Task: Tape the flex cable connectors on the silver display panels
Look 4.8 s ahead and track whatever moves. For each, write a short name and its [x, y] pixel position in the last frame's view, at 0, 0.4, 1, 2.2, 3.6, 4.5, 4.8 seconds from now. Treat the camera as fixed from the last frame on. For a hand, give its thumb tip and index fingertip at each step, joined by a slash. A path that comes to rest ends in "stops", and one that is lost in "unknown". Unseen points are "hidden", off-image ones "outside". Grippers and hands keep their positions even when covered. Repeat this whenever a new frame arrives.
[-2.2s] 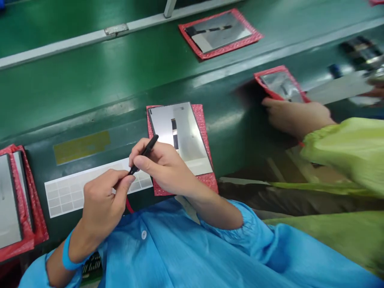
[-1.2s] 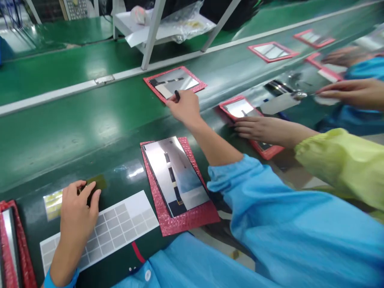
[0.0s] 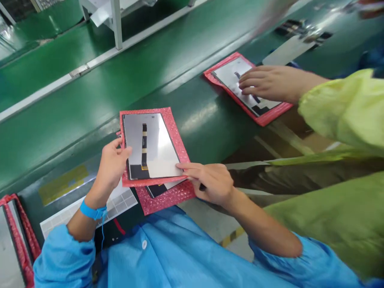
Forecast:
black tweezers: [203, 186] [212, 179] hidden [97, 163] [96, 163] [173, 153] [175, 151]
silver display panel on red bubble wrap: [152, 146] [160, 161] [163, 159] [154, 141] stops
small yellow tape piece: hidden hidden hidden hidden [100, 176] [162, 173] [160, 175]
left hand: [133, 147]/[133, 139] [142, 177]/[141, 171] [137, 179]/[139, 173] [93, 184]/[92, 175] [94, 183]/[93, 175] [147, 181]/[149, 172] [148, 183]/[152, 170]
right hand: [188, 177]/[178, 178] [194, 182]/[199, 167] unknown

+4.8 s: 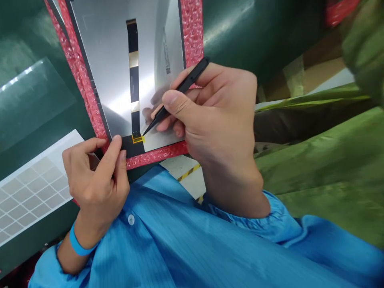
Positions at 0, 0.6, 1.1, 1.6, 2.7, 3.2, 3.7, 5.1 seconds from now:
black tweezers: [176, 96] [179, 92] [180, 91] [182, 91] [199, 85] [198, 89] [192, 92] [80, 147]
left hand: [116, 157]/[123, 137] [118, 157]/[125, 142] [118, 159]/[130, 144] [127, 162]/[136, 142] [132, 164]/[144, 138] [147, 174]/[141, 142] [158, 174]/[148, 140] [91, 182]/[75, 165]
right hand: [154, 86]/[171, 95] [152, 84]/[170, 96] [152, 89]/[170, 99] [154, 88]/[172, 98] [169, 83]/[192, 97] [175, 79]/[193, 92] [174, 86]/[186, 93] [62, 161]/[80, 147]

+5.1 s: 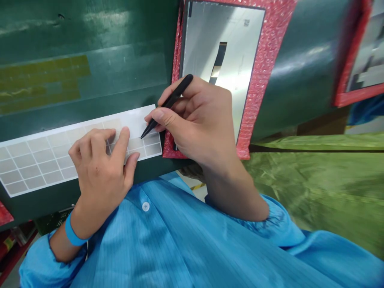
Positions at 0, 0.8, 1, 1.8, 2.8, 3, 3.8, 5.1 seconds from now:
black tweezers: [167, 106] [292, 84] [274, 92] [306, 79] [272, 88] [272, 88] [269, 89] [275, 97]
small gray tape piece: [136, 143] [207, 128] [209, 132] [241, 121] [208, 126] [203, 129] stops
left hand: [133, 153]/[127, 131] [138, 152]/[141, 129] [176, 144]/[188, 128] [182, 139]/[198, 120] [185, 139]/[202, 127] [185, 139]/[201, 128] [181, 141]/[201, 128] [175, 155]/[192, 130]
right hand: [140, 114]/[160, 108] [269, 76]/[278, 85] [261, 79]/[265, 90] [288, 70]/[292, 85] [244, 90]/[263, 87] [243, 90]/[264, 87] [241, 91]/[260, 88] [272, 78]/[268, 92]

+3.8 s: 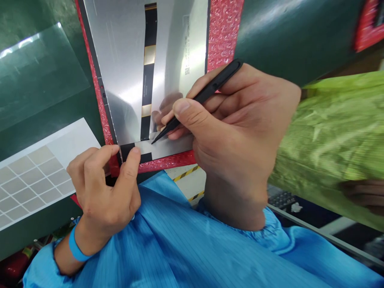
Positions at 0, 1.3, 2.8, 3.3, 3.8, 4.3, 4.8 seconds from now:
black tweezers: [196, 101] [205, 110] [211, 111] [164, 141] [102, 179] [17, 232] outside
silver display panel on red bubble wrap: [150, 62] [150, 62] [148, 106] outside outside stops
small gray tape piece: [143, 147] [143, 147] [147, 159] outside hidden hidden hidden
left hand: [125, 165]/[138, 151] [126, 176]/[131, 153] [143, 129]/[119, 139] outside outside [40, 227]/[55, 225] outside
right hand: [170, 103]/[184, 103] [192, 91]/[198, 102] [179, 122]/[189, 125] unknown

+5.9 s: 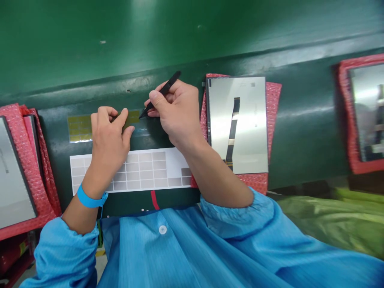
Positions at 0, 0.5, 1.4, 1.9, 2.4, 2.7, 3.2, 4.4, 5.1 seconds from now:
black tweezers: [160, 95] [159, 94] [237, 93] [322, 127] [334, 130] [371, 134] outside [298, 134] [309, 132]
small yellow tape piece: [134, 115] [134, 115] [183, 116] [206, 142] [217, 150] [220, 152] [209, 154] [241, 154] [245, 153]
left hand: [128, 127]/[129, 113] [129, 127]/[129, 112] [152, 126]/[147, 110] [204, 146]/[198, 137] [217, 151]/[228, 148] [216, 152]/[221, 159] [228, 155]/[227, 158] [232, 163]/[239, 155] [225, 167]/[243, 154]
right hand: [144, 86]/[151, 96] [143, 88]/[151, 96] [253, 70]/[222, 91] [321, 115]/[285, 127] [351, 116]/[295, 130] [379, 122]/[316, 133] outside/[334, 132] [283, 121]/[281, 131] [285, 119]/[288, 132]

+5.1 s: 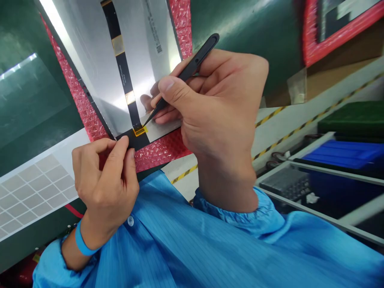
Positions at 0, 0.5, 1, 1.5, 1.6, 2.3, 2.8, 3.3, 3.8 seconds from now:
black tweezers: [181, 79] [182, 79] [183, 77] [184, 77] [186, 76] [206, 74] [197, 81] [58, 162] [57, 158]
left hand: [128, 155]/[133, 137] [126, 154]/[131, 140] [127, 154]/[133, 139] [127, 153]/[135, 133] [126, 152]/[134, 131] [131, 153]/[150, 127] [125, 168]/[127, 148] [75, 192]/[46, 172] [87, 185]/[65, 166]
right hand: [146, 71]/[164, 88] [148, 72]/[165, 90] [147, 70]/[166, 90] [148, 72]/[164, 91] [148, 76]/[163, 90] [180, 63]/[193, 78] [185, 62]/[191, 79] [22, 188]/[61, 157] [34, 177]/[63, 155]

